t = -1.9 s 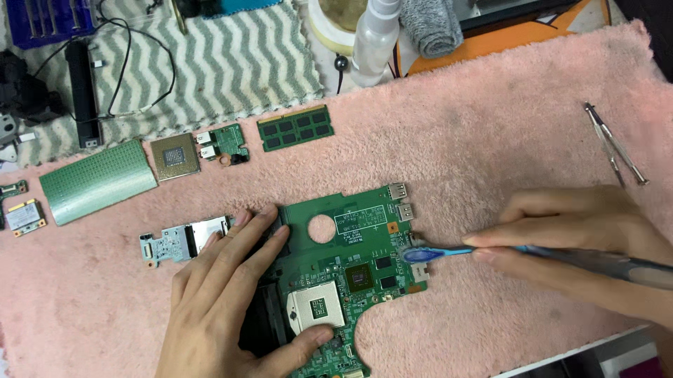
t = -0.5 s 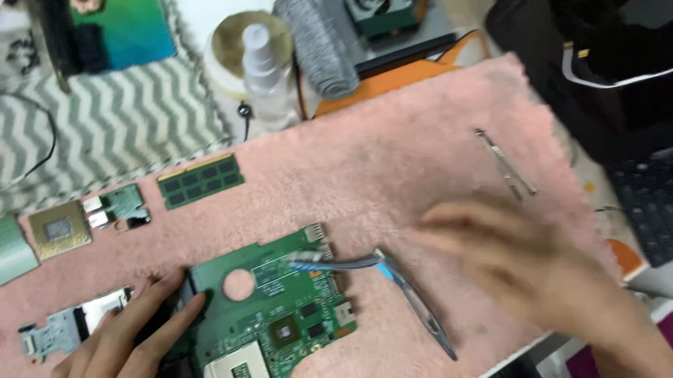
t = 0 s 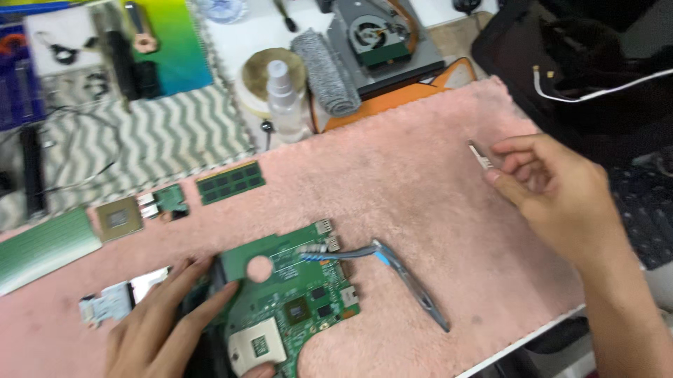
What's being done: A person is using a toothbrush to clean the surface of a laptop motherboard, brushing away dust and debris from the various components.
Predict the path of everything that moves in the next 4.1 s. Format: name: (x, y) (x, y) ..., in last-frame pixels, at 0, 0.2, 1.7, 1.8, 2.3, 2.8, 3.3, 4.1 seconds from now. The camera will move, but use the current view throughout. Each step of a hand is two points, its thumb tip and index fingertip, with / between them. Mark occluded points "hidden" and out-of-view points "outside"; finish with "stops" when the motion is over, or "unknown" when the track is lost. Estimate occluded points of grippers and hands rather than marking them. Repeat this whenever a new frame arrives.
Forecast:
silver flathead precision screwdriver: (490, 170) (485, 171) (395, 274) (388, 281) (359, 286) (349, 289) stops
silver Phillips precision screwdriver: (487, 163) (482, 163) (431, 191) stops
left hand: (269, 350)/(236, 283) (271, 366)/(243, 292) (316, 326)/(318, 308) (318, 318)/(319, 303) (322, 311)/(313, 308) (322, 311)/(311, 302) (323, 308)/(313, 306) (323, 310)/(310, 295)
right hand: (490, 176)/(493, 148) (484, 177)/(482, 154) (394, 278)/(373, 263) (397, 277)/(364, 275) (365, 266)/(354, 283) (353, 276)/(349, 288) (361, 280)/(347, 288) (366, 270)/(350, 287)

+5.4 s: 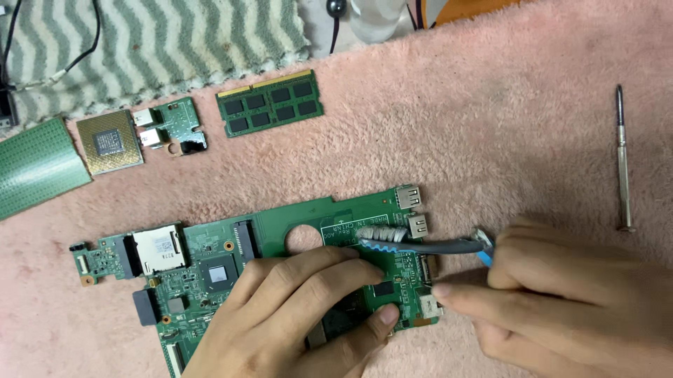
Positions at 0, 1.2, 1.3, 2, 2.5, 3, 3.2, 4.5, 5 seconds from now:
blue and grey toothbrush: (482, 250) (482, 250) (482, 250) (536, 289) (566, 307) (629, 303) outside outside outside
silver flathead precision screwdriver: (434, 290) (516, 279) (521, 282) (541, 237) (544, 163) stops
left hand: (392, 310)/(378, 273) (384, 313)/(376, 267) (388, 314)/(386, 308) (381, 360)/(445, 336) outside/(338, 310) outside/(339, 229) (367, 371)/(348, 204) outside/(270, 268) outside/(276, 254)
right hand: (451, 286)/(445, 296) (519, 291)/(488, 272) (516, 290)/(485, 265) (511, 232)/(487, 209) (568, 280)/(555, 243) (599, 301)/(593, 286) outside/(618, 272) (466, 357)/(467, 266) (384, 356)/(344, 330)

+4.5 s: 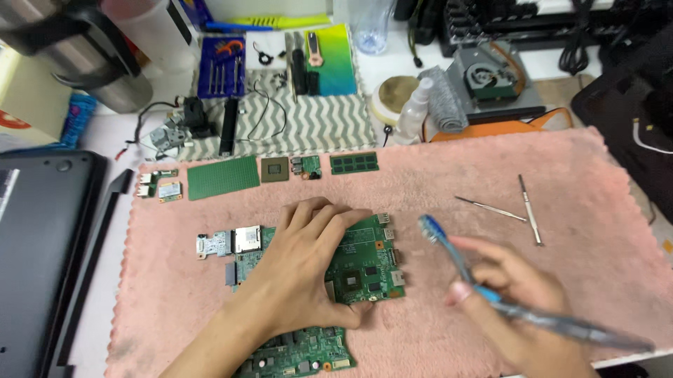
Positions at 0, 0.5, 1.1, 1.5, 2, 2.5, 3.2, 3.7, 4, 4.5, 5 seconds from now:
blue and grey toothbrush: (505, 305) (418, 321) (461, 297) (453, 288) (464, 277) (483, 286) (475, 269) (479, 258) (477, 251) (471, 234) (455, 237)
left hand: (369, 314)/(368, 216) (366, 305)/(366, 219) stops
right hand: (455, 288)/(452, 240) (410, 296)/(392, 266) (422, 287)/(399, 261) (422, 278)/(395, 254) (432, 264)/(399, 250) (451, 273)/(410, 253) (442, 251)/(408, 248) (438, 254)/(411, 247) (444, 254)/(414, 236) (439, 237)/(407, 231) (421, 243)/(390, 226)

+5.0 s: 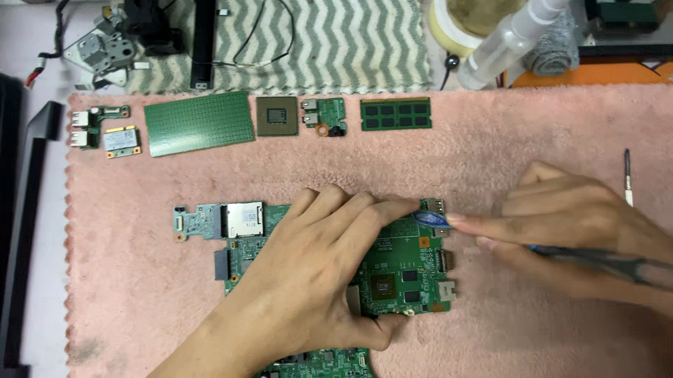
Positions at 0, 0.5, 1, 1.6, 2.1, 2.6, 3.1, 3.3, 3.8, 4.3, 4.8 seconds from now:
blue and grey toothbrush: (552, 252) (542, 265) (540, 239) (610, 270) (519, 338) (506, 278) (492, 312) (500, 274) (510, 265) (504, 272) (493, 296)
left hand: (404, 324)/(410, 203) (399, 324)/(412, 200) (396, 327)/(412, 197) (406, 353)/(390, 188) (352, 359)/(307, 225) (346, 353)/(308, 232) (341, 348)/(310, 236) (341, 346)/(310, 236) (345, 341)/(315, 231) (347, 341)/(317, 227) (345, 337)/(313, 226)
right hand: (482, 240)/(443, 216) (479, 231)/(440, 212) (474, 220)/(444, 196) (556, 262)/(525, 207) (470, 297)/(445, 275) (453, 240)/(441, 223) (442, 265)/(427, 253) (442, 240)/(429, 226) (443, 244)/(421, 233) (432, 247)/(407, 241) (430, 270)/(395, 263)

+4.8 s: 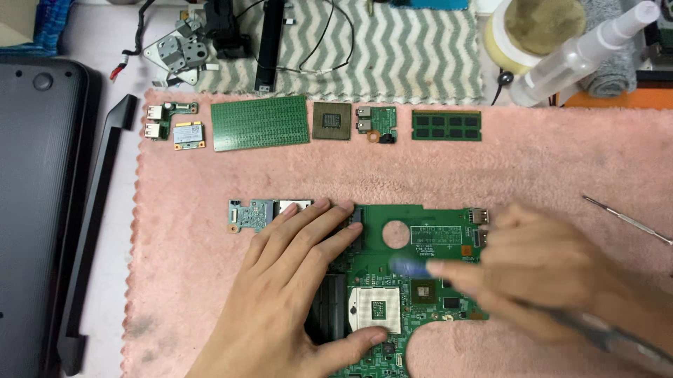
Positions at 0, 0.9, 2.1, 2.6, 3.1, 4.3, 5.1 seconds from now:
blue and grey toothbrush: (536, 310) (498, 258) (612, 337) outside outside outside outside
green laptop motherboard: (361, 288) (361, 288) (341, 317) (378, 341) (425, 279) (410, 298) (410, 298)
left hand: (386, 335)/(360, 227) (376, 342)/(347, 216) (251, 349)/(257, 279) (282, 372)/(301, 320) (407, 359)/(368, 293) unknown
right hand: (471, 278)/(435, 269) (420, 244)/(414, 245) (544, 279)/(505, 292) (627, 252)/(563, 242) (633, 196)/(554, 170) outside outside

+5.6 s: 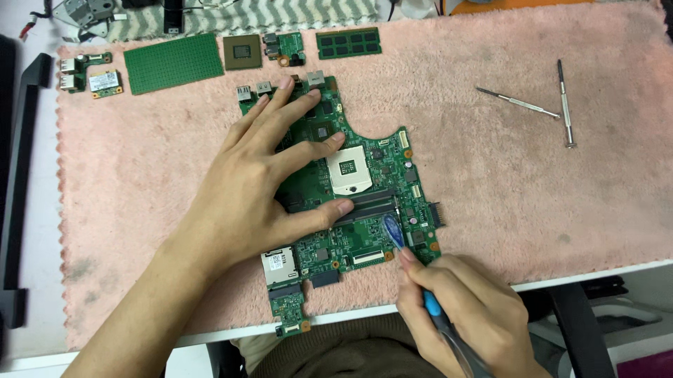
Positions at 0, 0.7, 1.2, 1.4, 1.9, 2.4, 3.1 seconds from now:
blue and grey toothbrush: (435, 312) (446, 327) (461, 294) (472, 289) (510, 293) (499, 277) (500, 295)
left hand: (347, 209)/(343, 142) (345, 211)/(340, 147) (340, 195)/(342, 147) (340, 197)/(342, 148) (345, 200)/(343, 147) (350, 208)/(343, 147) (351, 208)/(344, 149)
right hand: (410, 270)/(408, 273) (417, 271)/(421, 295) (411, 264)/(418, 268) (416, 259)/(428, 271) (428, 274)/(433, 273) (429, 255)/(405, 236) (436, 267)/(420, 250)

